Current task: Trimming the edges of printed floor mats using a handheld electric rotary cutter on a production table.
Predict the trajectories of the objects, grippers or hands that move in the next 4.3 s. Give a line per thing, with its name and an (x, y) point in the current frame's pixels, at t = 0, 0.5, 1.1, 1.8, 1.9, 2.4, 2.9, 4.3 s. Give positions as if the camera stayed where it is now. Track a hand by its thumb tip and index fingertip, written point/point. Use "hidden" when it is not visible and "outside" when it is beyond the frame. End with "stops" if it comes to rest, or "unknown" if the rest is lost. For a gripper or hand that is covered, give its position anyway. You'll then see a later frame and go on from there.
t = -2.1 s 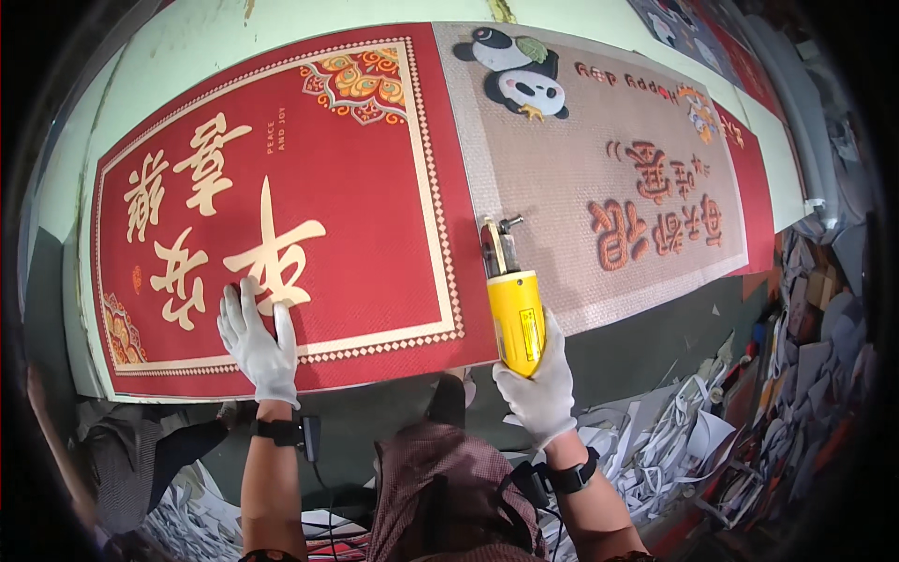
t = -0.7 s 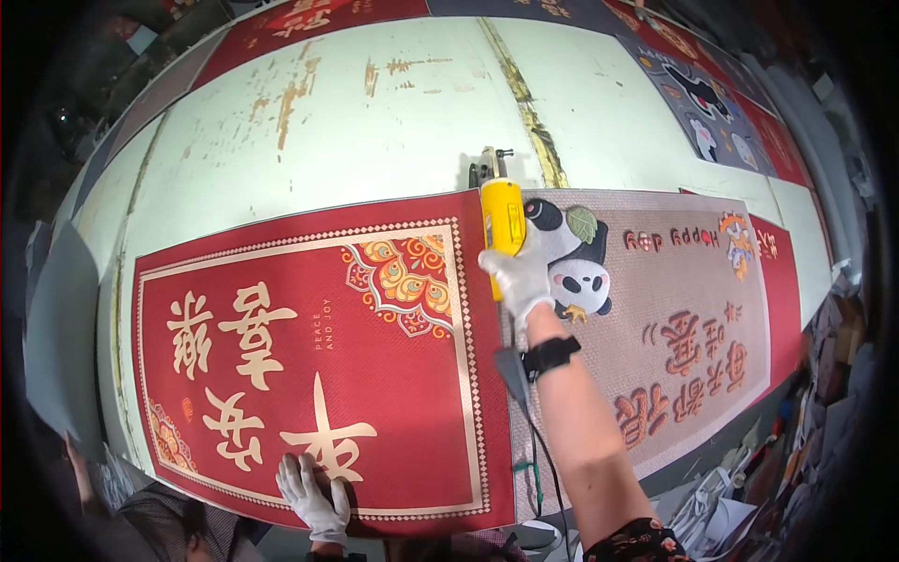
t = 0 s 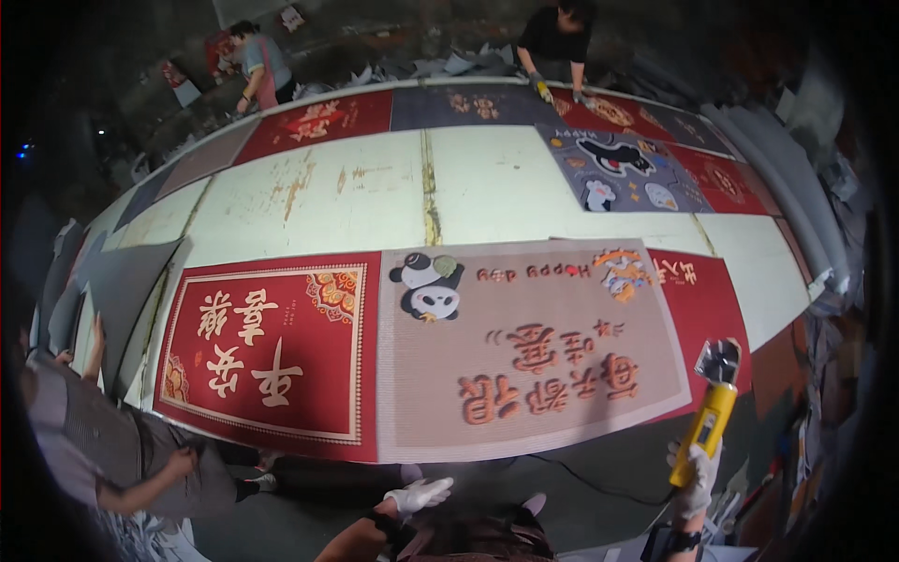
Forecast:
yellow electric rotary cutter: (709, 419) (787, 457) (825, 372) (831, 264) (830, 255) (825, 221) (787, 205) (717, 225)
left hand: (449, 479)/(449, 489) (515, 437)/(516, 445) (707, 383)/(707, 385) (727, 392)/(725, 385) (727, 386)/(721, 378) (786, 322)/(781, 323) (775, 363)/(768, 366) (669, 226)/(664, 222)
right hand: (695, 448)/(709, 423) (776, 471)/(780, 457) (820, 390)/(810, 385) (835, 271)/(825, 264) (833, 262)/(824, 255) (829, 228)/(821, 220) (793, 211)/(784, 211) (724, 236)/(721, 227)

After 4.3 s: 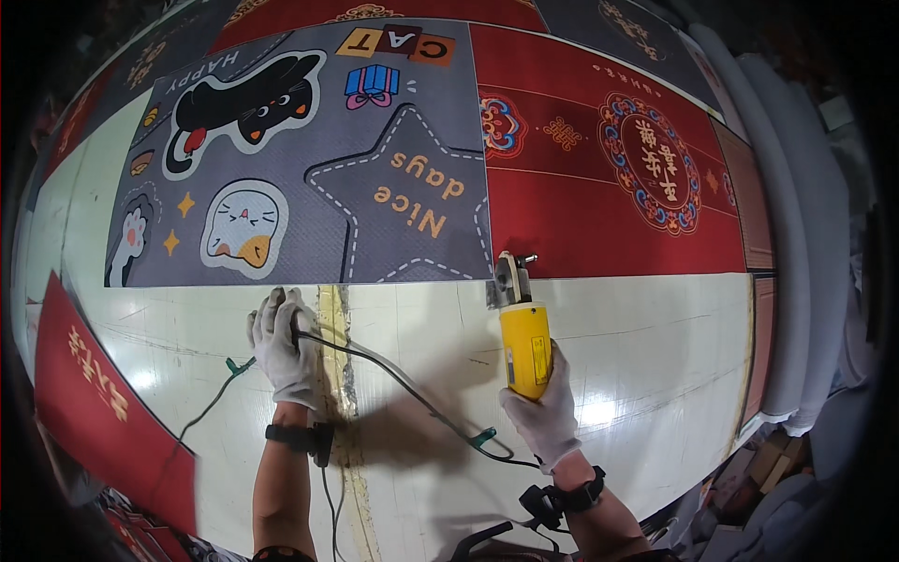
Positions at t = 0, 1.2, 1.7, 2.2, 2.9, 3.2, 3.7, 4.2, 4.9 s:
yellow electric rotary cutter: (524, 337) (510, 203) (502, 143) (495, 96) (492, 51) (490, 34) (549, 117) (743, 409) (813, 472)
grey cartoon cat mat: (298, 162) (298, 162) (298, 162) (298, 162) (298, 162) (298, 162) (298, 162) (277, 157) (262, 301)
left hand: (299, 317)/(292, 301) (297, 316)/(278, 291) (297, 318)/(276, 291) (293, 323)/(275, 295) (292, 327)/(271, 300) (288, 327)/(268, 300) (288, 340)/(269, 296) (154, 247)/(171, 228) (504, 464)/(484, 432)
right hand: (508, 394)/(547, 344) (495, 252)/(532, 212) (485, 185)/(514, 156) (475, 130)/(502, 106) (471, 77)/(493, 62) (469, 55)/(488, 44) (550, 131)/(539, 123) (729, 441)/(730, 413) (804, 491)/(804, 469)

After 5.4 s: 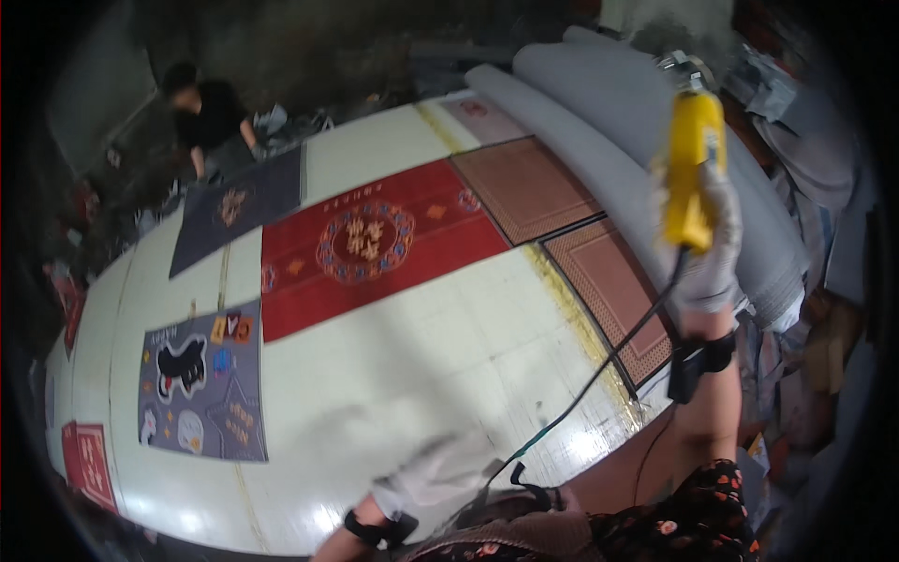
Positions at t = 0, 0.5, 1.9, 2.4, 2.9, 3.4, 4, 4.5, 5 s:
yellow electric rotary cutter: (692, 157) (674, 194) (543, 271) (533, 257) (516, 234) (497, 209) (479, 184) (466, 168) (460, 154)
left hand: (478, 479)/(482, 435) (636, 427)/(631, 410) (405, 289)/(386, 282) stops
right hand: (722, 175)/(677, 160) (699, 207)/(666, 191) (547, 292)/(555, 270) (535, 278)/(543, 257) (519, 254)/(524, 237) (500, 228)/(504, 215) (479, 203)/(484, 191) (465, 184)/(471, 173) (455, 162)/(458, 158)

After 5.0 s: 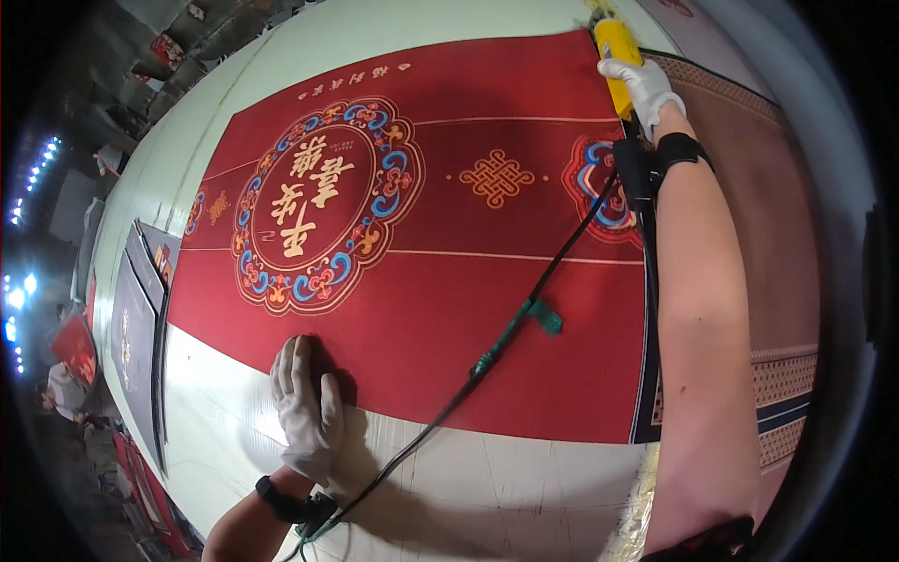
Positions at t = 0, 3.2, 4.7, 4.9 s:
grey roll of mat material: hidden hidden (611, 434) (502, 549)
left hand: (327, 380)/(299, 341) outside unknown
right hand: (597, 65)/(610, 60) outside outside/(691, 547) outside

